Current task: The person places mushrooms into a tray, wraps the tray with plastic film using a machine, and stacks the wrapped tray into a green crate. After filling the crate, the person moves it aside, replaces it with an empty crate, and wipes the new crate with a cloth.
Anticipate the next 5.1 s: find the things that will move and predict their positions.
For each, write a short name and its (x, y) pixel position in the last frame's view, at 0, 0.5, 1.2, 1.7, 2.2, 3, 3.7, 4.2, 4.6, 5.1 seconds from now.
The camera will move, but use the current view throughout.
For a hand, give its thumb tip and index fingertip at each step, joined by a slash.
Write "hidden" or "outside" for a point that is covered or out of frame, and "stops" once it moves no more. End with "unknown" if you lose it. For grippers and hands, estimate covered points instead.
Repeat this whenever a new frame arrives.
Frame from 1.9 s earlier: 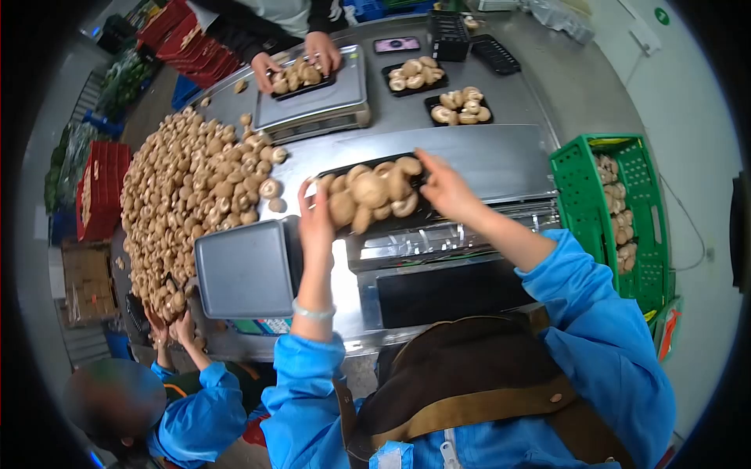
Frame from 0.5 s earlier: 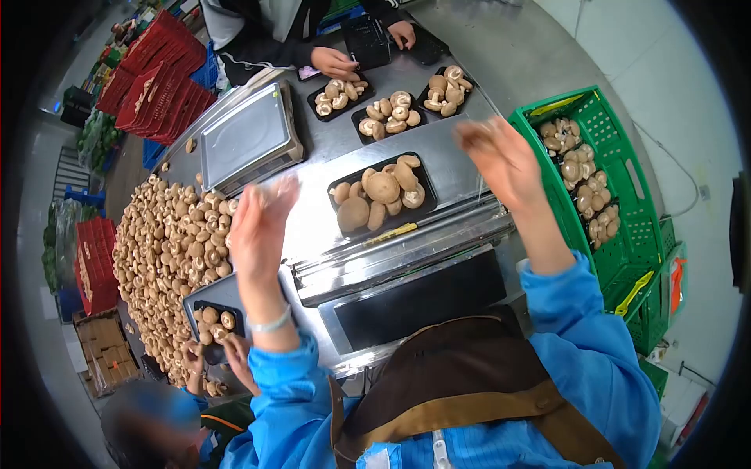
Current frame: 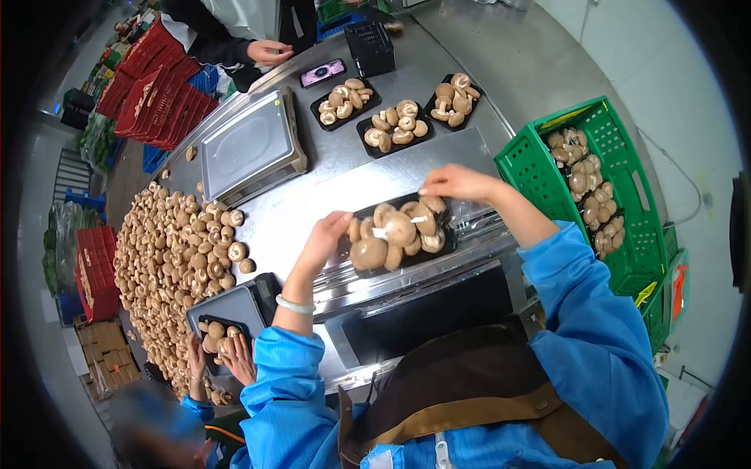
black tray of mushrooms: (399, 232) (432, 327) (454, 342) (503, 399) (581, 339) (614, 256) (619, 261) stops
black tray of mushrooms: hidden (226, 344) (226, 344) (226, 344) hidden hidden (224, 345) (230, 342) (285, 253) (397, 213)
clear plastic film: (399, 240) (428, 312) (454, 335) (410, 260) stops
left hand: (347, 211)/(354, 220) (364, 316)/(370, 333) (372, 329)/(366, 328) (502, 374)/(507, 346) (568, 324)/(579, 315) (604, 242)/(620, 232) (181, 335)/(183, 330) (188, 339)/(203, 337) (233, 273)/(243, 260) (334, 239)/(332, 227)
right hand: (423, 189)/(422, 191) (475, 271)/(474, 282) (535, 319)/(541, 316) (512, 376)/(499, 391) (590, 334)/(612, 293) (618, 254)/(629, 250) (311, 366)/(295, 351) (247, 348)/(248, 330) (330, 243)/(320, 213) (470, 208)/(464, 185)

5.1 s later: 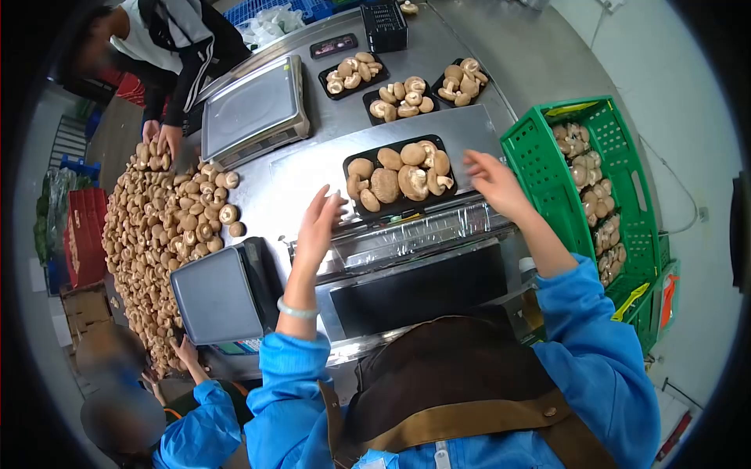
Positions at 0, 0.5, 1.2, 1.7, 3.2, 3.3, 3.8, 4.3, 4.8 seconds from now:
black tray of mushrooms: (399, 176) (399, 176) (404, 192) (436, 309) (514, 380) (498, 354) (549, 148) hidden hidden
black tray of mushrooms: hidden hidden hidden hidden hidden hidden hidden (181, 308) (195, 296)
clear plastic film: (411, 238) (414, 236) (414, 200) (433, 291) (418, 231) stops
left hand: (333, 196)/(331, 186) (323, 251)/(326, 262) (359, 165)/(361, 173) (378, 291)/(380, 294) (524, 375)/(539, 352) (490, 356)/(506, 336) (479, 239)/(482, 238) (212, 301)/(211, 291) (154, 280)/(161, 281)
right hand: (474, 179)/(469, 156) (518, 199)/(519, 208) (436, 153)/(437, 151) (477, 252)/(484, 259) (535, 400)/(529, 351) (519, 378)/(515, 323) (560, 150)/(551, 153) (599, 146)/(595, 141) (225, 284)/(227, 287)

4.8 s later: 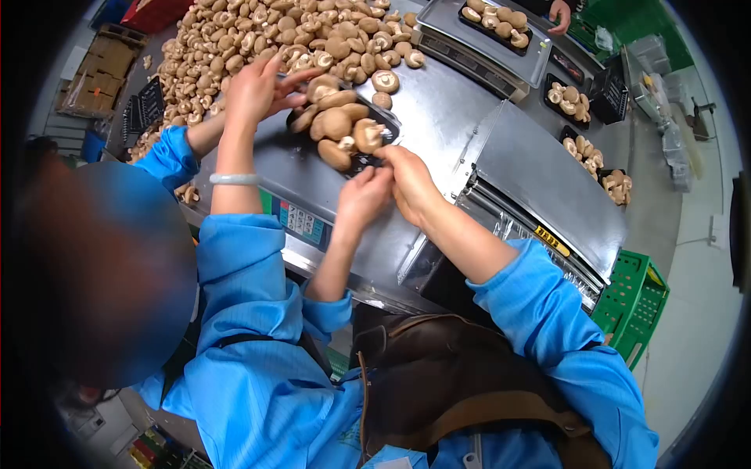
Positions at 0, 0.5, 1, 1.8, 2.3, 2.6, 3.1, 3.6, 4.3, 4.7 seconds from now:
black tray of mushrooms: (340, 125) (458, 142) (581, 209) (578, 218) (578, 218) (578, 218) (575, 250) (523, 316) (510, 335) (496, 345)
clear plastic film: (528, 240) (528, 240) (528, 240) (531, 258) (578, 273) (550, 210) (552, 249) (521, 297) (511, 325) (535, 263)
left hand: (276, 58)/(275, 68) (430, 67)/(420, 72) (571, 188)/(560, 165) (512, 180)/(501, 177) (593, 229)/(578, 239) (573, 165)/(566, 164) (586, 203)/(569, 214) (522, 279)/(503, 279) (482, 269)/(486, 261) (523, 313)/(535, 297)
right hand: (384, 147)/(377, 150) (498, 164)/(484, 165) (601, 219)/(590, 216) (615, 282)/(616, 279) (646, 318)/(637, 319) (616, 211)/(614, 211) (607, 247)/(599, 248) (564, 311)/(558, 315) (551, 358)/(554, 359) (506, 351)/(505, 345)

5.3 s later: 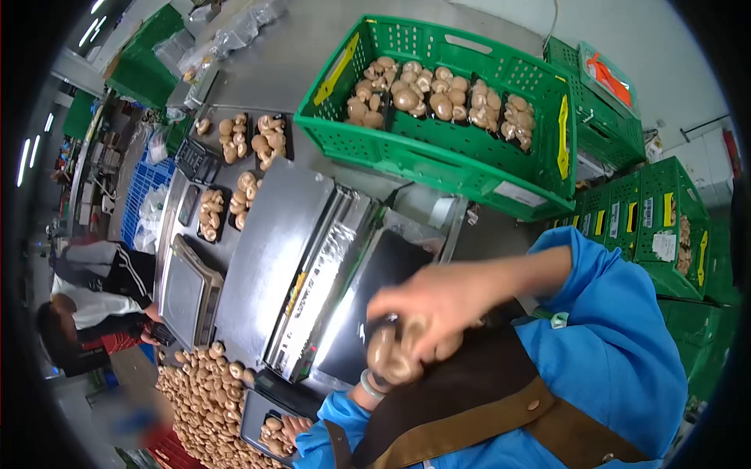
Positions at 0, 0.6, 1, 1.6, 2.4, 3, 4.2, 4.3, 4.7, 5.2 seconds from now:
black tray of mushrooms: (413, 344) (403, 127) (399, 117) stops
black tray of mushrooms: (244, 199) (244, 199) (244, 199) (252, 216) (265, 270) (237, 285) (343, 332) (358, 322) (371, 320) (422, 293)
clear plastic film: (323, 276) (323, 276) (323, 276) (323, 276) (323, 276) (285, 305) (344, 320) (356, 311) (371, 316) (326, 275)
left hand: (434, 325)/(436, 313) (286, 248)/(289, 247) (211, 252)/(213, 249) (239, 246)/(234, 241) (248, 318)/(242, 309) (224, 364)/(234, 367) (296, 354)/(311, 359) (324, 343)/(332, 349) (330, 359)/(328, 364) (382, 288)/(374, 271)
right hand: (421, 341)/(381, 295) (412, 119)/(416, 124) (389, 126)/(373, 99) (260, 188)/(260, 187) (280, 231)/(274, 225) (297, 220)/(310, 221) (320, 280)/(336, 281) (352, 280)/(366, 274) (390, 263)/(391, 255) (443, 275)/(433, 272)

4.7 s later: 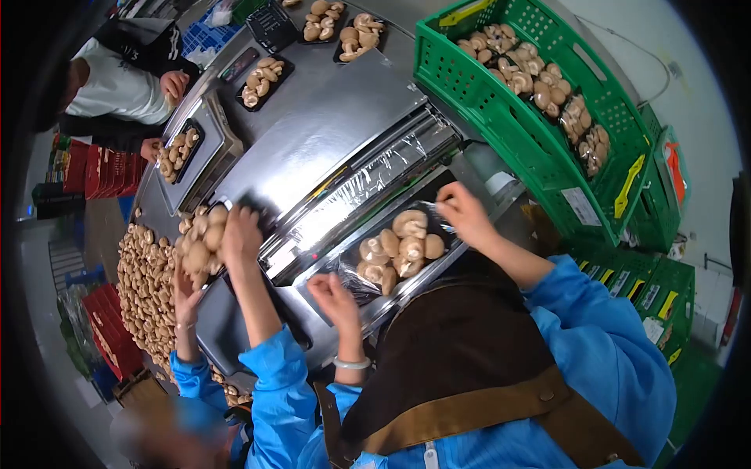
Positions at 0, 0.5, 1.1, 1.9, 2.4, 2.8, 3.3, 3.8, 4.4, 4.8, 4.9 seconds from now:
black tray of mushrooms: (399, 251) (454, 249) (519, 277) (542, 119) stops
black tray of mushrooms: (214, 335) (214, 335) (214, 335) (214, 335) (214, 335) (319, 148) (318, 149) (318, 149) (330, 193) (387, 242) (390, 245)
clear plastic film: (393, 249) (368, 186) (368, 186) (368, 186) (368, 186) (368, 186) (353, 192) (316, 150) (332, 194) (383, 232) (386, 239)
left hand: (332, 275)/(327, 280) (425, 223)/(426, 203) (541, 257)/(545, 247) (513, 99)/(533, 79) (320, 100)/(311, 80) (274, 165)/(261, 147) (284, 238)/(287, 246) (255, 146)/(256, 150) (252, 203)/(271, 218) (332, 251)/(335, 261) (330, 255)/(330, 262)
right hand: (447, 203)/(450, 196) (475, 242)/(468, 235) (558, 275)/(545, 209) (567, 121)/(572, 124) (565, 99)/(570, 86) (382, 146)/(370, 119) (409, 141)/(418, 146) (318, 89)/(326, 87) (332, 123)/(358, 135) (409, 197)/(424, 200) (418, 200)/(428, 200)

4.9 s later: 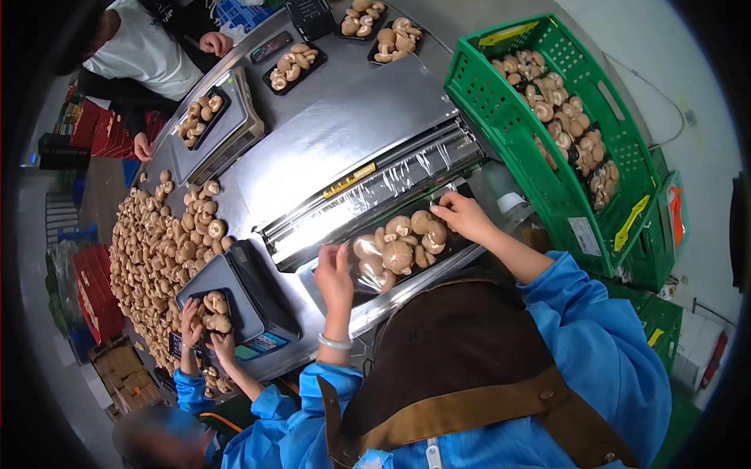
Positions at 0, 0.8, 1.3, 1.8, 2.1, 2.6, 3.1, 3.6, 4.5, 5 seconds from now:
black tray of mushrooms: (399, 247) (457, 278) (511, 311) (579, 195) (568, 191) hidden hidden hidden hidden hidden
black tray of mushrooms: hidden (251, 322) hidden hidden hidden hidden (240, 197) (316, 138) (329, 129) (346, 149)
clear plastic film: (395, 240) (375, 197) (375, 197) (375, 197) (375, 197) (375, 197) (375, 197) (375, 197) (364, 182) (351, 163)
left hand: (341, 249)/(340, 256) (434, 258)/(435, 231) (570, 314)/(579, 278) (555, 150)/(570, 147) (567, 154)/(569, 151) (203, 231)/(199, 212) (219, 187)/(214, 168) (332, 136)/(319, 117) (235, 205)/(242, 214) (291, 138)/(299, 141)
right hand: (435, 208)/(443, 209) (486, 269)/(479, 268) (559, 324)/(557, 268) (607, 181)/(599, 179) (586, 192)/(581, 200) (565, 119)/(563, 110) (262, 157)/(267, 125) (340, 129)/(338, 101) (462, 93)/(460, 106) (359, 98)/(363, 103)

